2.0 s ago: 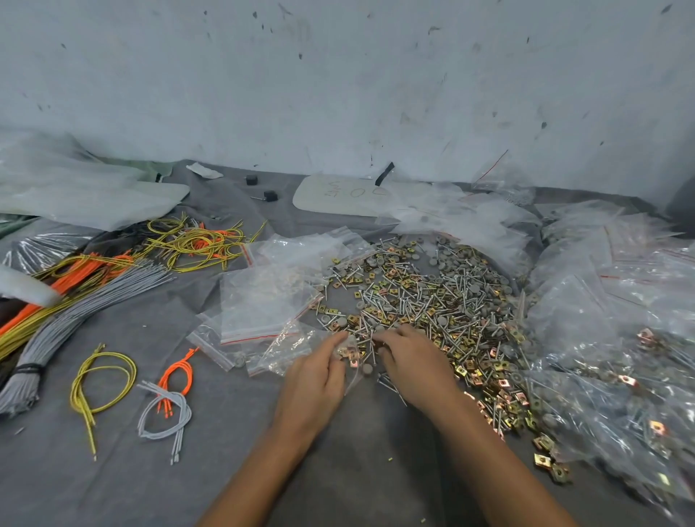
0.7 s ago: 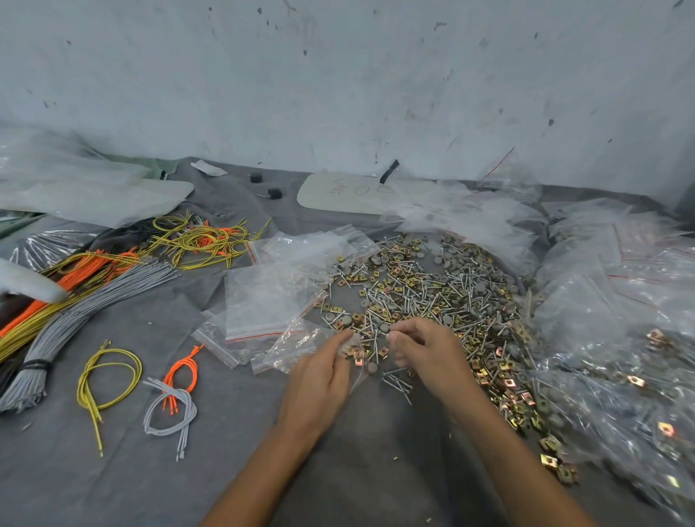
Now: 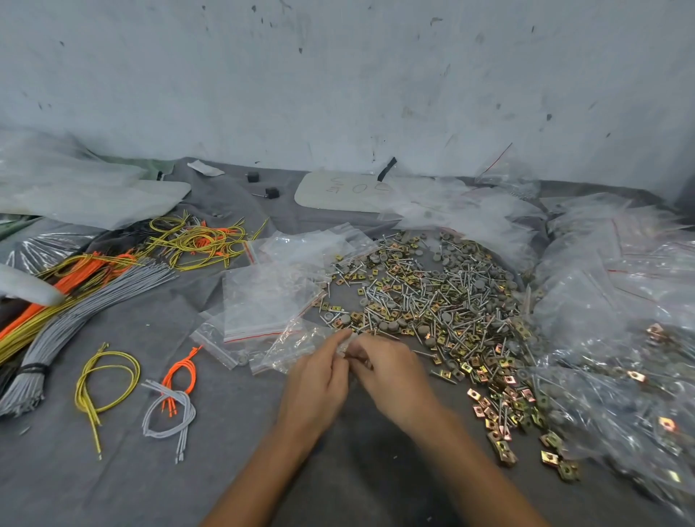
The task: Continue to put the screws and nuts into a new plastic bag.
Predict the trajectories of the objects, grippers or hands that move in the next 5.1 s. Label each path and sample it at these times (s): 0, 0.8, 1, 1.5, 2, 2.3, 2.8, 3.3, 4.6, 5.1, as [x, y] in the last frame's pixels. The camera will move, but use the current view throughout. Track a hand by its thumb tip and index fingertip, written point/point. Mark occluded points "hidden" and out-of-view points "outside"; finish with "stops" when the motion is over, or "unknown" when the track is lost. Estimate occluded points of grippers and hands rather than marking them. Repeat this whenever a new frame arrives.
small bunch of silver screws: [396, 382] [396, 382] [396, 382] [396, 381] [397, 380] [393, 374] [390, 358] [344, 348] hidden hidden
right hand: [349, 358]/[351, 352] [408, 332]/[403, 325] [416, 332]/[411, 331] [363, 358]/[353, 353] [388, 384]/[392, 372] [398, 371]/[402, 377] [395, 357]/[395, 363] [349, 353]/[332, 348] [404, 370]/[409, 368] [375, 361]/[381, 366]

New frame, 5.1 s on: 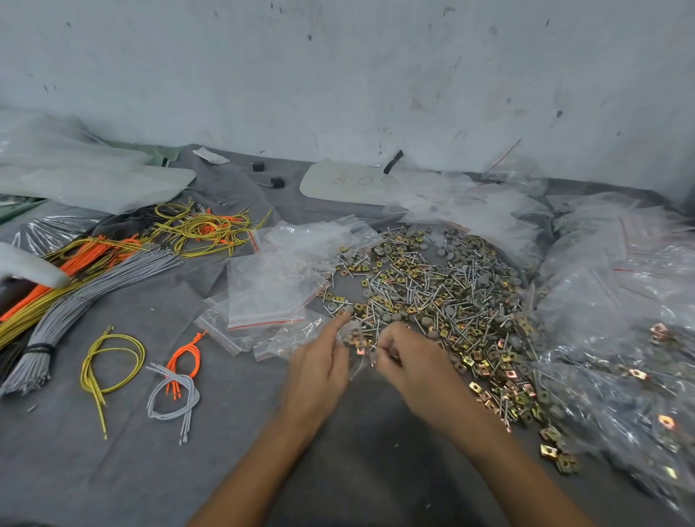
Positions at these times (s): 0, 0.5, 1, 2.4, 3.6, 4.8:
right hand: [378, 352]/[385, 357] [356, 349]/[352, 346] [357, 353]/[342, 340] [363, 343]/[360, 340] [359, 341]/[360, 344] [385, 320]/[390, 326]

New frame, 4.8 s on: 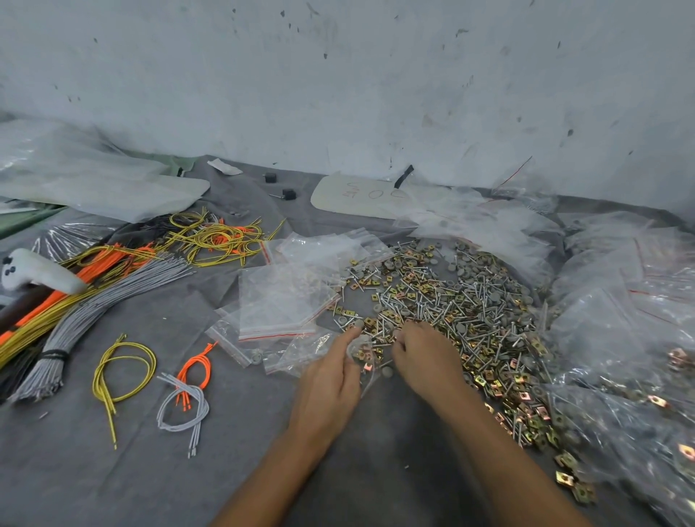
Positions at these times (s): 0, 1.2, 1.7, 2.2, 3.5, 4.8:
right hand: [396, 336]/[401, 341] [356, 354]/[364, 352] [376, 360]/[364, 353] [449, 265]/[447, 267] [448, 269]/[452, 271] [376, 365]/[372, 359]

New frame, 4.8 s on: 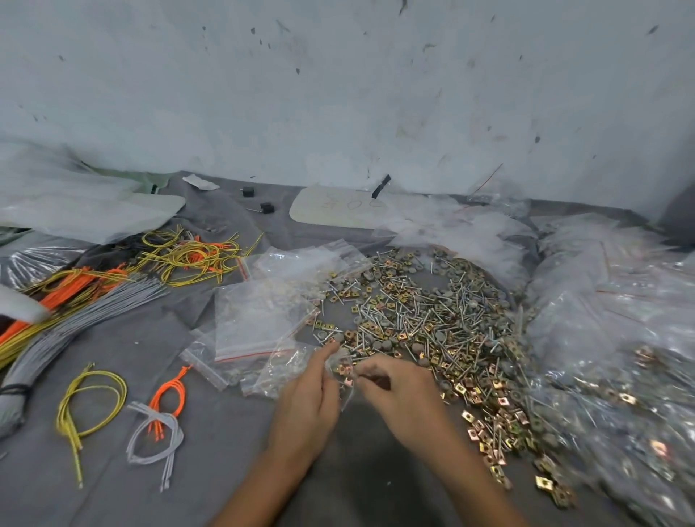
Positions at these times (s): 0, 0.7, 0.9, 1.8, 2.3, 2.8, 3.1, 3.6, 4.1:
right hand: [355, 380]/[351, 375] [340, 377]/[332, 375] [338, 370]/[327, 364] [339, 374]/[324, 371] [337, 373]/[318, 373] [393, 318]/[383, 313] [461, 284]/[448, 286] [453, 290]/[446, 295] [451, 285]/[450, 287]

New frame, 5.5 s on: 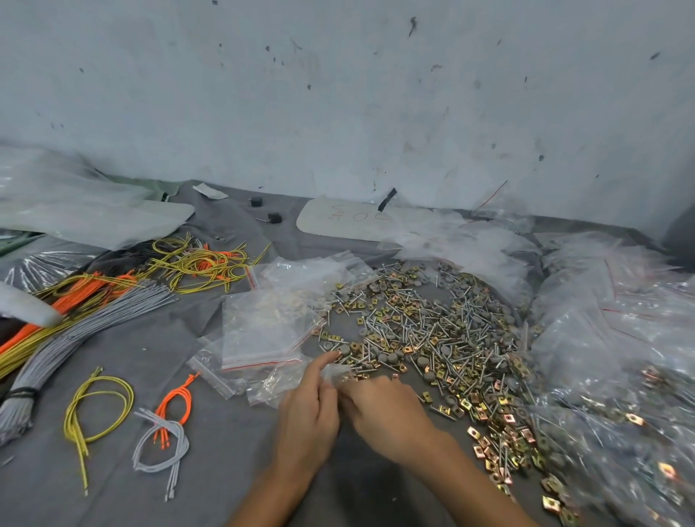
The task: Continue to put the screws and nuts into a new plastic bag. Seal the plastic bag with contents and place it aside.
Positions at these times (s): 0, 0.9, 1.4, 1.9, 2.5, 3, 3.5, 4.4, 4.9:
clear zip bag of screws and nuts: [294, 381] [335, 385] [393, 433] [410, 503] outside [399, 488] [544, 517] hidden hidden
left hand: [326, 383]/[343, 352] [350, 402]/[341, 385] [361, 396]/[359, 378] [389, 439]/[389, 419] [422, 487]/[404, 457] [341, 468]/[335, 434] [550, 523]/[522, 484] unknown
right hand: [339, 388]/[338, 385] [360, 340]/[345, 331] [452, 360]/[431, 334] [397, 438]/[399, 427] [441, 450]/[442, 457] [474, 441]/[483, 450] outside unknown

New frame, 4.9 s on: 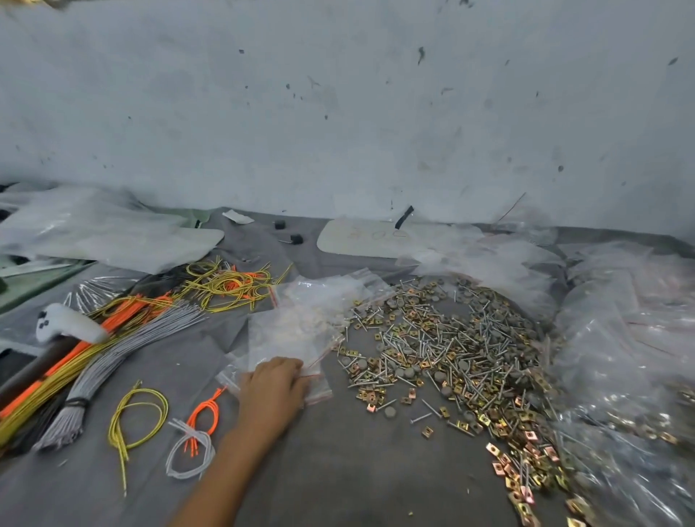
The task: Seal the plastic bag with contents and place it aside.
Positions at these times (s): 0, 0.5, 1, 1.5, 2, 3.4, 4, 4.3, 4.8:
clear zip bag: hidden hidden [291, 399] [344, 446] [352, 464] [313, 419] [305, 420] stops
few screws and square nuts: hidden hidden hidden [430, 417] [430, 417] [419, 415] [429, 434] [427, 440] [425, 433]

